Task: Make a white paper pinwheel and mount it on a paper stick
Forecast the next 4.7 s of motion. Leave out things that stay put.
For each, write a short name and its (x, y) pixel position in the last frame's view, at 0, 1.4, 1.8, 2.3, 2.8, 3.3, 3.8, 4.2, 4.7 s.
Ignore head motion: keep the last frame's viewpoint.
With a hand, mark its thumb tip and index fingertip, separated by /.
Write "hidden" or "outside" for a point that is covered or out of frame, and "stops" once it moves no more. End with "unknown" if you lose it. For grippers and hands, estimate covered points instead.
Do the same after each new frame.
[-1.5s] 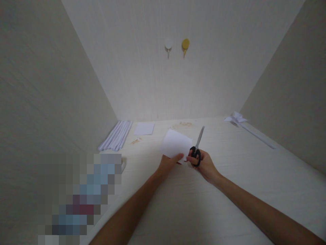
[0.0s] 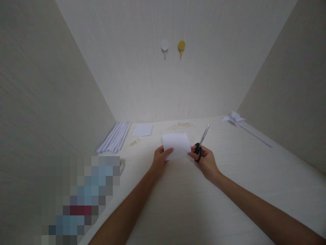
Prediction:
white paper square with slits: (177, 146) (172, 143) (173, 143) (174, 144) (175, 145) (175, 145) (172, 144) (159, 141) (157, 141)
black-handled scissors: (200, 144) (193, 151) (193, 151) (195, 150) (195, 150) (196, 149) (192, 148) (184, 159) (183, 162)
left hand: (174, 149)/(174, 146) (178, 150)/(176, 148) (179, 151)/(177, 148) (180, 152)/(177, 147) (181, 152)/(178, 148) (183, 155)/(182, 154) (179, 152)/(178, 154) (166, 144)/(166, 143) (165, 143)/(166, 145)
right hand: (188, 154)/(192, 150) (181, 162)/(186, 159) (181, 163)/(186, 159) (182, 160)/(187, 157) (182, 159)/(188, 157) (182, 158)/(190, 157) (183, 156)/(186, 157) (182, 163)/(188, 171) (181, 167)/(191, 174)

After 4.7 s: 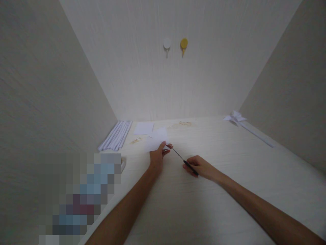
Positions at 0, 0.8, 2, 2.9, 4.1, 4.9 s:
white paper square with slits: (158, 140) (158, 140) (176, 146) (177, 143) (177, 143) (172, 144)
black-handled scissors: (184, 161) (184, 162) (195, 147) (196, 145) (194, 147) (193, 149)
left hand: (166, 142)/(167, 144) (166, 142)/(167, 143) (182, 154)/(182, 151) (167, 143)/(169, 143) (182, 153)/(180, 149) (179, 152)/(178, 154)
right hand: (181, 166)/(191, 173) (181, 166)/(191, 173) (184, 159)/(189, 157) (186, 156)/(190, 154) (184, 156)/(187, 155) (182, 157)/(186, 157)

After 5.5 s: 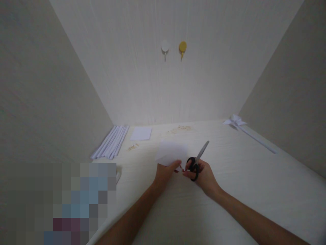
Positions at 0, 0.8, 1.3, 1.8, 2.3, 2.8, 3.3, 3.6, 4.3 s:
white paper square with slits: (172, 154) (175, 155) (176, 156) (173, 156) (156, 150) stops
black-handled scissors: (197, 160) (198, 160) (197, 159) (198, 156) (185, 169) (184, 174) stops
left hand: (180, 161)/(178, 161) (182, 163)/(180, 163) (183, 165)/(182, 163) (181, 162)/(179, 164) (164, 150)/(166, 153) stops
right hand: (182, 174)/(188, 169) (183, 169)/(191, 168) (183, 169)/(192, 168) (186, 162)/(190, 165) (183, 174)/(190, 183) (181, 180)/(193, 188) stops

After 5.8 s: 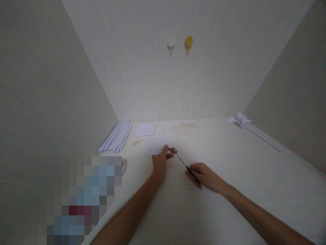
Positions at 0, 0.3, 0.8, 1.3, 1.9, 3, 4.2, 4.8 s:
white paper square with slits: (158, 145) (158, 145) (178, 150) (180, 149) (180, 150) (177, 151) (177, 150) (178, 153)
black-handled scissors: (186, 167) (186, 167) (200, 150) (199, 152) (198, 153) (206, 148) (208, 145) (209, 145)
left hand: (168, 145)/(171, 148) (168, 145)/(170, 147) (183, 155)/(182, 154) (186, 158)/(185, 158) (179, 153)/(180, 151) (180, 152)/(177, 148) stops
right hand: (184, 171)/(195, 181) (184, 173)/(195, 181) (189, 159)/(194, 160) (187, 162)/(193, 162) (187, 165)/(195, 162) (193, 157)/(200, 155) (214, 149)/(214, 149) (200, 155)/(195, 149)

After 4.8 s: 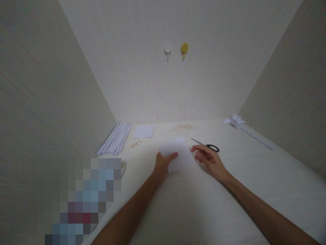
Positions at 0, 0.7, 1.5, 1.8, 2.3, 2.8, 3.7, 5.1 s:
white paper square with slits: (176, 154) (183, 161) (184, 164) (184, 164) (185, 165) (185, 163) (187, 166) (179, 155)
left hand: (178, 153)/(174, 150) (183, 158)/(181, 160) (183, 159)/(182, 163) (184, 160)/(183, 164) (184, 161)/(182, 166) (183, 162)/(183, 165) (182, 161)/(183, 165) (179, 155)/(177, 156)
right hand: (197, 155)/(193, 150) (192, 164)/(192, 165) (186, 163)/(189, 167) (186, 163)/(189, 167) (186, 163)/(189, 167) (187, 162)/(190, 161) (189, 167)/(190, 149) (189, 163)/(188, 163)

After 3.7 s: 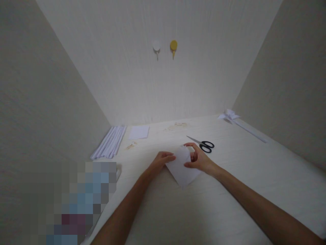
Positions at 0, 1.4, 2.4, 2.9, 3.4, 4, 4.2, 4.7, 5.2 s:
white paper square with slits: (182, 165) (175, 154) (180, 156) (181, 156) (181, 157) (185, 167) (185, 170) (185, 170) (178, 155)
left hand: (177, 159)/(179, 163) (174, 154)/(173, 155) (179, 156)/(177, 161) (180, 157)/(178, 160) (180, 157)/(178, 161) (182, 163)/(181, 159) (183, 162)/(181, 161) (183, 171)/(181, 162) (175, 155)/(169, 149)
right hand: (184, 165)/(185, 147) (185, 161)/(184, 161) (183, 155)/(184, 158) (183, 155)/(185, 157) (184, 156)/(188, 154) (186, 164)/(187, 145) (186, 167)/(185, 147) (185, 169)/(184, 147) (191, 149)/(188, 140)

